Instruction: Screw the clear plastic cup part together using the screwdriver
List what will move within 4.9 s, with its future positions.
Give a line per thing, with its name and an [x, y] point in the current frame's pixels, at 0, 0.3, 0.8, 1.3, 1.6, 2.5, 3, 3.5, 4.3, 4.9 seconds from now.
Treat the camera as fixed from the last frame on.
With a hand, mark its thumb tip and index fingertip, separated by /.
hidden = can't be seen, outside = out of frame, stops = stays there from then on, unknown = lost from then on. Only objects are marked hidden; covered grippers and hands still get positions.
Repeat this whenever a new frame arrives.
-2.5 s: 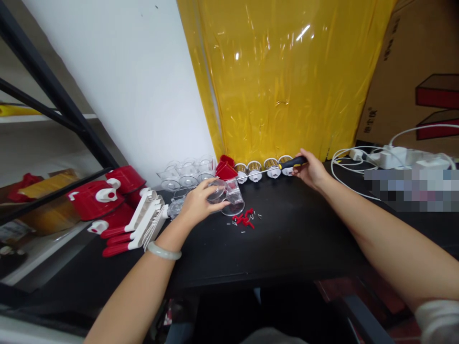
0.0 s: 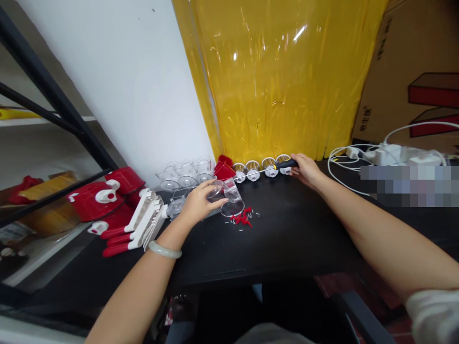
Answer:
left hand: [225, 200]/[220, 191] [225, 201]/[220, 191] [225, 200]/[220, 191] [224, 200]/[217, 196] [225, 200]/[215, 194] [225, 200]/[214, 179] stops

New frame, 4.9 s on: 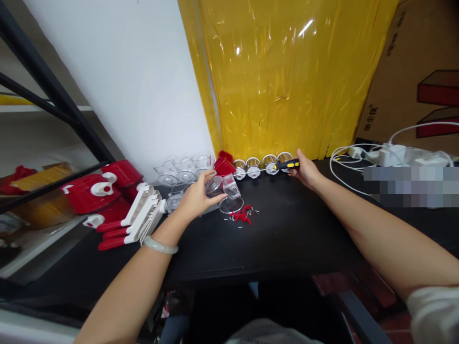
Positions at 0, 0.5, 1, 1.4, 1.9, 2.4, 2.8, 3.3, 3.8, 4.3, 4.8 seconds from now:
right hand: [293, 150]/[294, 159] [293, 152]/[293, 160] [297, 146]/[293, 160] [299, 146]/[293, 159] [301, 145]/[293, 159] [297, 146]/[294, 160] [298, 145]/[294, 159] [290, 150]/[294, 160] stops

